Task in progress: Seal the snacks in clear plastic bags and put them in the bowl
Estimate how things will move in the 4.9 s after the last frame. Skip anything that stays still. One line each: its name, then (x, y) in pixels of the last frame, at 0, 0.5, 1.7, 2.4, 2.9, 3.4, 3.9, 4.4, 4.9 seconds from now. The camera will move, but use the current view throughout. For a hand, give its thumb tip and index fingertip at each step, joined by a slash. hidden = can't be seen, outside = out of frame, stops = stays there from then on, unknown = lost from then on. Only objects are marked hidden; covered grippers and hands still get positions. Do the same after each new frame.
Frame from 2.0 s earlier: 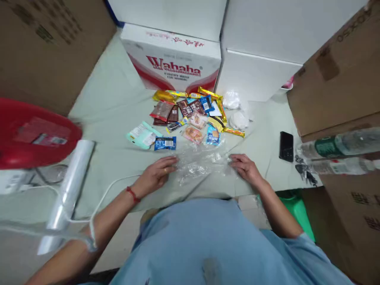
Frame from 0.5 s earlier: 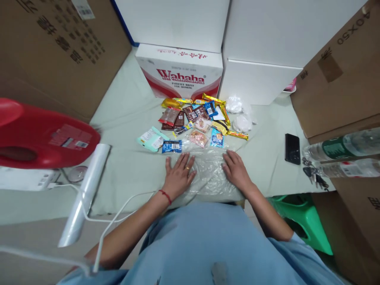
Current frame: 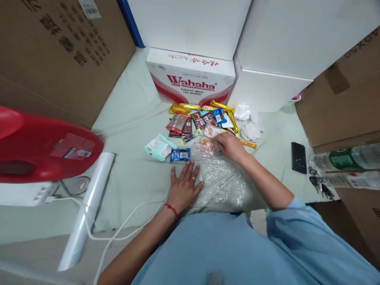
clear plastic wrap sheet: (218, 184) (212, 183) (209, 194) (219, 192) (219, 188) (216, 186) (213, 176) (212, 169) (211, 171)
red snack packet: (177, 123) (175, 129) (151, 149) (206, 169) (207, 171) (215, 173) stops
mint green snack packet: (160, 147) (160, 147) hidden hidden hidden (215, 165) (213, 164) stops
left hand: (201, 182)/(200, 166) (202, 183)/(200, 166) (202, 183)/(199, 173) (201, 182)/(197, 164) (200, 181)/(197, 163) (183, 189)/(192, 173) (186, 180)/(188, 178) (187, 161)/(187, 160) (208, 178)/(214, 168)
right hand: (215, 142)/(212, 142) (181, 126)/(172, 124) (155, 151)/(151, 142) (210, 177)/(205, 161) (212, 181)/(207, 164) (229, 189)/(223, 172) (243, 190)/(238, 191) (232, 161)/(226, 157) (216, 161)/(210, 159)

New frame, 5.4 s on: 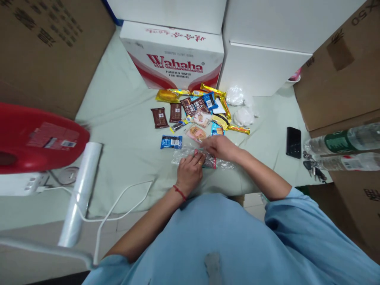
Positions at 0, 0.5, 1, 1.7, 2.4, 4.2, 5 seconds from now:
clear plastic wrap sheet: (203, 158) (193, 159) (212, 159) (211, 158) (193, 156) hidden (283, 92)
red snack packet: (207, 160) (201, 159) (203, 160) (208, 160) (194, 158) hidden hidden
clear plastic wrap sheet: hidden hidden hidden hidden hidden (243, 117) (264, 119)
left hand: (200, 164)/(206, 157) (158, 156)/(166, 151) (199, 158)/(198, 159) (205, 168)/(211, 158) (175, 168)/(183, 166) (183, 178)/(186, 171) (187, 168)/(188, 167)
right hand: (205, 149)/(199, 149) (208, 168)/(197, 164) (204, 168)/(199, 169) (222, 159)/(220, 158) (191, 162)/(194, 151) unknown

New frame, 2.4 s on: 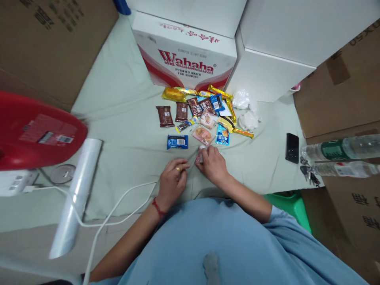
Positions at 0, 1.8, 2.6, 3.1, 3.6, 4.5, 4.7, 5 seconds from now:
clear plastic wrap sheet: (201, 158) hidden (287, 100) stops
clear plastic wrap sheet: hidden (247, 121) (270, 125) (216, 158) (217, 157) (214, 157) (218, 156) (217, 155)
left hand: (183, 169)/(190, 168) (188, 179)/(191, 172) (194, 170)/(194, 168) (208, 152)/(203, 156) (208, 147)/(202, 152) (211, 156)/(206, 161) (213, 158)/(209, 162) (209, 158)/(203, 156)

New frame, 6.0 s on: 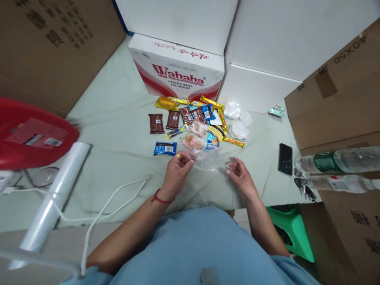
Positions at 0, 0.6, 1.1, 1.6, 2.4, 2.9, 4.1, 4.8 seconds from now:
clear plastic wrap sheet: (209, 161) (203, 167) (201, 177) (206, 173) (205, 179) (202, 179) (215, 176) (214, 179)
left hand: (195, 161)/(189, 161) (195, 171)/(191, 164) (169, 167)/(165, 164) (193, 176)/(195, 173) (186, 179)/(188, 163) (172, 164)/(165, 160) (190, 183)/(198, 176) (189, 166)/(189, 153)
right hand: (225, 171)/(230, 159) (216, 157)/(216, 156) (226, 171)/(225, 171) (224, 168)/(222, 166) (219, 172)/(217, 173) (229, 160)/(227, 167) (181, 197)/(175, 188) (175, 219)/(170, 208)

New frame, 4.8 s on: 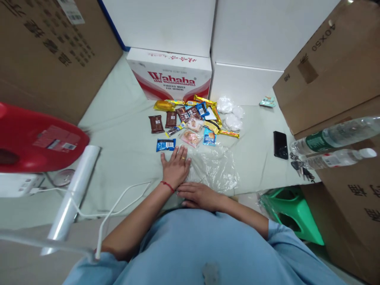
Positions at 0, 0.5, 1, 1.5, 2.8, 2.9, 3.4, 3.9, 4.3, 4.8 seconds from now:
clear plastic wrap sheet: (214, 168) (209, 168) (206, 169) (207, 174) (200, 172) (201, 173) (201, 175) stops
pink snack packet: (195, 124) (195, 124) (197, 119) (200, 165) (200, 161) (200, 161) (200, 161) (201, 163) (200, 164) (199, 165)
pink snack packet: (191, 138) (191, 138) (191, 138) (191, 138) (193, 130) (202, 119) (205, 163) (207, 164) (201, 164) (204, 164)
right hand: (181, 205)/(175, 197) (227, 141)/(224, 140) (201, 125)/(204, 121) (203, 172)/(201, 164) (189, 128)/(195, 126) (196, 117)/(203, 118) (206, 169)/(205, 166) (209, 170)/(204, 157) (205, 168)/(199, 157) (202, 171)/(198, 158)

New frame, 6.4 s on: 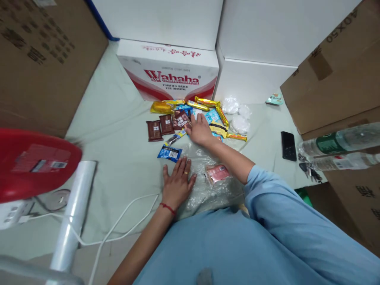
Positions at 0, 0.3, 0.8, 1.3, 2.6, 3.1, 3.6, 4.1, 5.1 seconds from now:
clear plastic wrap sheet: (211, 184) (212, 182) (211, 183) (210, 182) (212, 182) (211, 182) (210, 184) (213, 180) (209, 171)
pink snack packet: (215, 176) (215, 176) (215, 176) (215, 176) (209, 171) (207, 174) (207, 174) (213, 174) (209, 171)
dark blue snack packet: (170, 154) (170, 154) (170, 154) (174, 133) (191, 137) stops
brown cocoa packet with white lettering: (185, 118) (185, 128) (181, 119) (198, 117) stops
thin dark and yellow snack stick: (175, 138) (175, 138) (174, 135) hidden (199, 131) stops
left hand: (195, 175)/(192, 159) (195, 175)/(193, 159) (195, 175)/(192, 160) (195, 175)/(192, 160) (192, 172)/(192, 159) (189, 173)/(189, 159) (186, 191)/(194, 177) (190, 199)/(194, 194) (183, 172)/(182, 175)
right hand: (185, 127)/(192, 114) (205, 129)/(209, 118) (183, 136)/(178, 130) (173, 143)/(168, 138) (215, 179)/(211, 166) (215, 181)/(208, 167) (210, 182)/(205, 166) (234, 196)/(228, 188) (227, 174)/(226, 176)

